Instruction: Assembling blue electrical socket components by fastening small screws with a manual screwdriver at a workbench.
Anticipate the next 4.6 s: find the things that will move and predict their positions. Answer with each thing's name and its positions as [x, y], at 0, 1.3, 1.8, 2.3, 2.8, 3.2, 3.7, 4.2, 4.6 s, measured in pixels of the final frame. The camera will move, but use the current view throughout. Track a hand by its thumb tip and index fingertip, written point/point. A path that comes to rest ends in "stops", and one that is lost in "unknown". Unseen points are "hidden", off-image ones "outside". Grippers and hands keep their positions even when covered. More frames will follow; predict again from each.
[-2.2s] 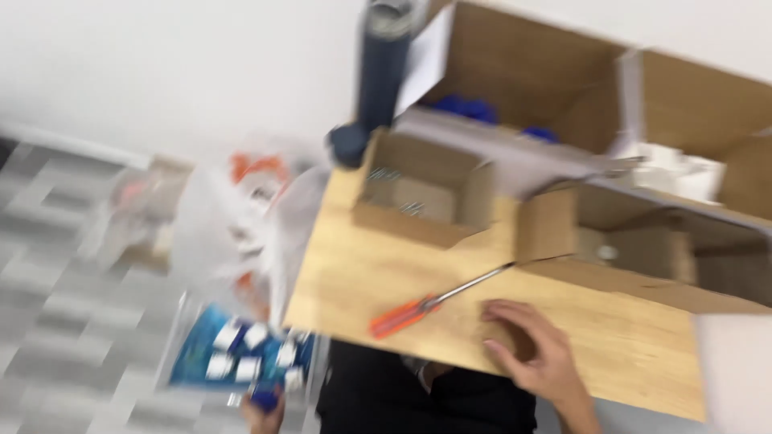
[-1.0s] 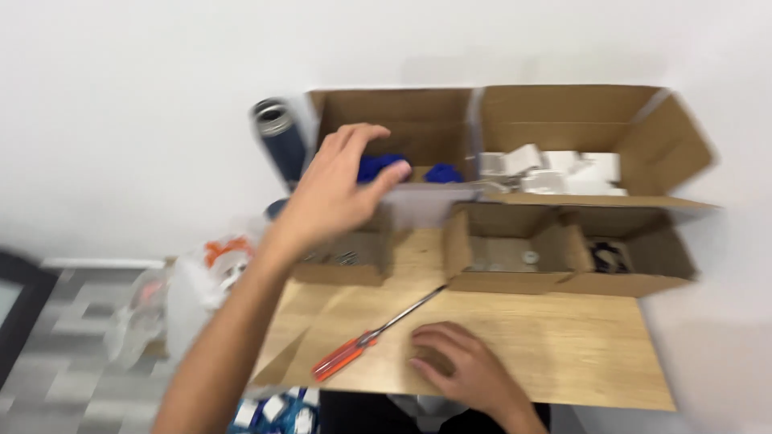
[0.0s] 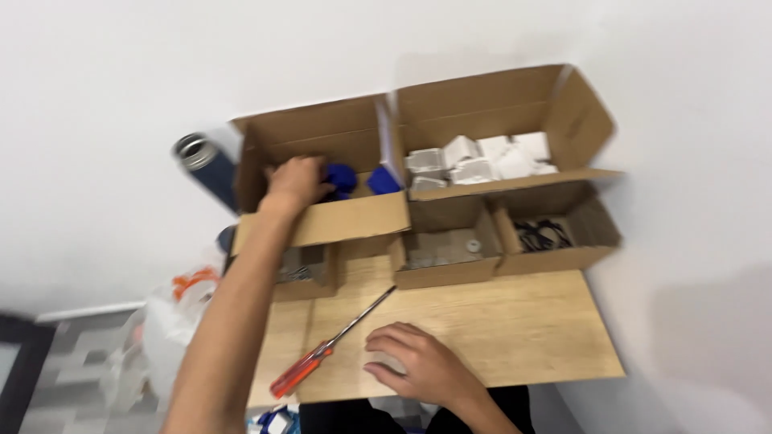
blue socket with black core: hidden [415, 312] [418, 327] [425, 327] stops
left hand: [331, 189]/[322, 170] [399, 336]/[405, 319] [405, 353]/[419, 349] [413, 356]/[415, 342] [444, 368]/[433, 315] [433, 358]/[423, 310] [436, 359]/[417, 302] stops
right hand: [366, 366]/[367, 350] [534, 229]/[551, 219] [562, 218]/[561, 209] [571, 225]/[556, 219] [554, 209]/[556, 210] [539, 252]/[544, 247] [446, 335]/[436, 327] [436, 352]/[426, 342] [436, 354]/[430, 342]

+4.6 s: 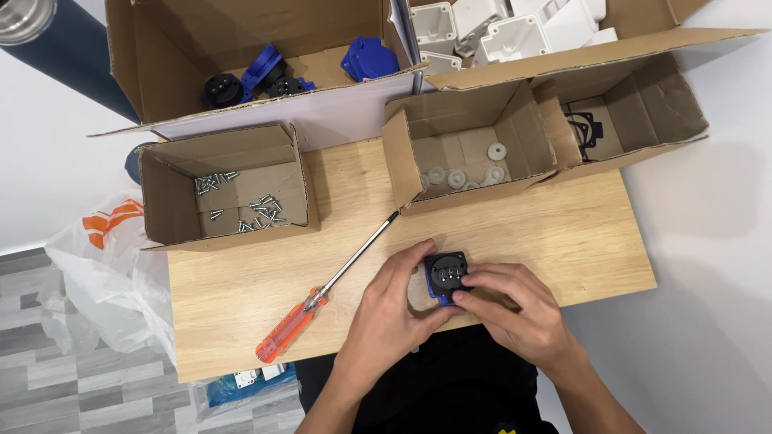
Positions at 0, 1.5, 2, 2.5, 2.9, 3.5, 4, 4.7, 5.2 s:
blue socket with black core: [446, 277] [448, 273] [448, 278] [448, 282] [448, 282] [446, 283] [459, 290] [425, 299] [406, 299]
black rubber gasket: [446, 272] [448, 276] [448, 281] [448, 285] [448, 285] [446, 285] [459, 293] [427, 300] [409, 299]
left hand: [461, 308]/[434, 245] [426, 285]/[432, 297] [425, 289]/[433, 301] [430, 294]/[429, 306] [442, 310]/[434, 304] [448, 308]/[428, 289] [457, 308]/[455, 280] [441, 319]/[431, 263] [429, 311]/[420, 262]
right hand: [464, 303]/[456, 292] [470, 290]/[462, 288] [467, 290]/[465, 292] [459, 302]/[458, 296] [464, 307]/[460, 306] [479, 280]/[468, 264] [473, 286]/[468, 270] [448, 292]/[438, 273] [475, 12]/outside

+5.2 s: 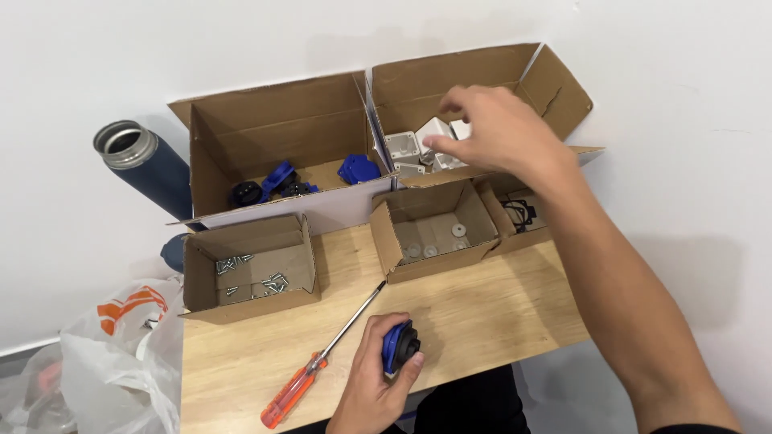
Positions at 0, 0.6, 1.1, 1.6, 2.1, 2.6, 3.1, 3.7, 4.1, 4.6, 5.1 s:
blue socket with black core: [399, 347] [394, 339] [363, 337] [391, 326] [424, 321] [424, 321] [425, 319] [423, 322] [423, 324] [420, 323] [414, 321]
black rubber gasket: [402, 347] [398, 339] [368, 335] hidden hidden hidden hidden hidden hidden hidden hidden
white plastic socket housing: hidden [451, 124] [431, 319] [425, 325] [428, 336] [424, 330] [422, 328] [423, 328] [423, 328] [418, 328] [412, 326]
left hand: [419, 354]/[408, 316] [404, 352]/[399, 304] [372, 353]/[354, 305] [407, 350]/[391, 308] [439, 340]/[424, 302] [445, 345]/[429, 297] [446, 351]/[427, 299] [433, 336]/[434, 306] [431, 346]/[432, 314] [428, 350]/[427, 310] [436, 351]/[418, 309]
right hand: [428, 145]/[444, 117] [452, 149]/[459, 99] [433, 344]/[434, 287] [414, 354]/[420, 293] [416, 359]/[423, 287] [411, 361]/[422, 286] [412, 360]/[421, 286] [416, 355]/[423, 284] [416, 363]/[419, 285] [440, 241]/[437, 230] [462, 236]/[455, 233]

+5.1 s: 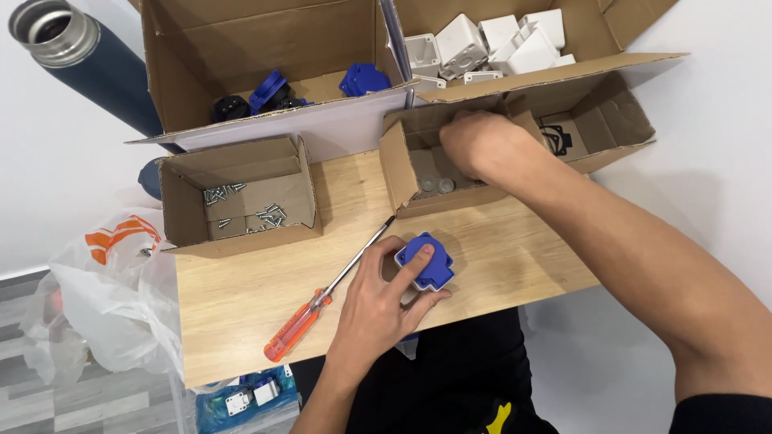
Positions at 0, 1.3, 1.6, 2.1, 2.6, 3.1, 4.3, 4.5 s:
blue socket with black core: [426, 262] [428, 270] [428, 269] [412, 270] [412, 274] [409, 277] [415, 285] [416, 284]
small white round grommet: hidden [463, 252] [458, 257] [450, 262] [446, 270] [443, 275] hidden hidden
left hand: [447, 293]/[431, 249] [454, 296]/[439, 248] [449, 289]/[443, 249] [442, 296]/[414, 255] [439, 297]/[414, 257] [437, 300]/[408, 260] [434, 310]/[409, 265] [433, 308]/[410, 265]
right hand: [481, 167]/[473, 163] [464, 267]/[452, 247] [463, 269]/[453, 253] [459, 274]/[452, 258] [456, 279]/[442, 266] [447, 286]/[445, 277] [448, 262]/[462, 281] [442, 257]/[443, 270]

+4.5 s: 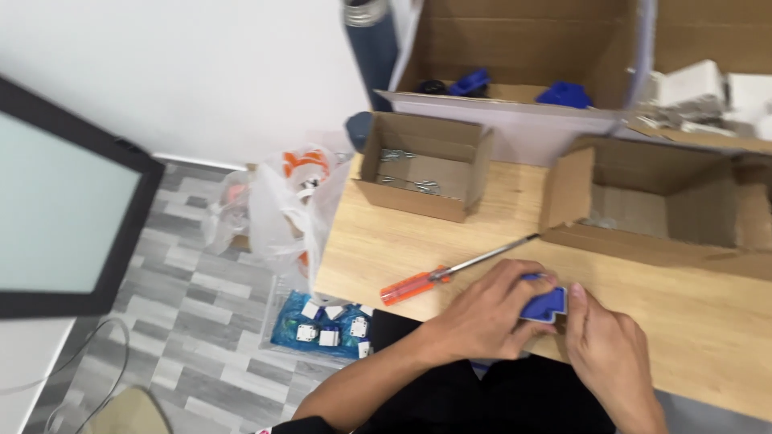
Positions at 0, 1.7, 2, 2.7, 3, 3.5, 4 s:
orange-handled screwdriver: [442, 274] [560, 219] [546, 186] [445, 161] [479, 146] [617, 261] [602, 367]
blue socket with black core: [543, 301] hidden hidden hidden [483, 272] [491, 291] [491, 291]
white plastic socket housing: [556, 303] hidden hidden hidden [478, 273] [484, 292] [484, 292]
small metal screw: hidden hidden hidden hidden [378, 124] [434, 227] [447, 317]
right hand: [574, 291]/[565, 306] [565, 193]/[558, 200] [571, 149]/[551, 160] [468, 152]/[461, 136] [510, 134]/[525, 119] [726, 287]/[733, 250] [683, 396]/[693, 380]

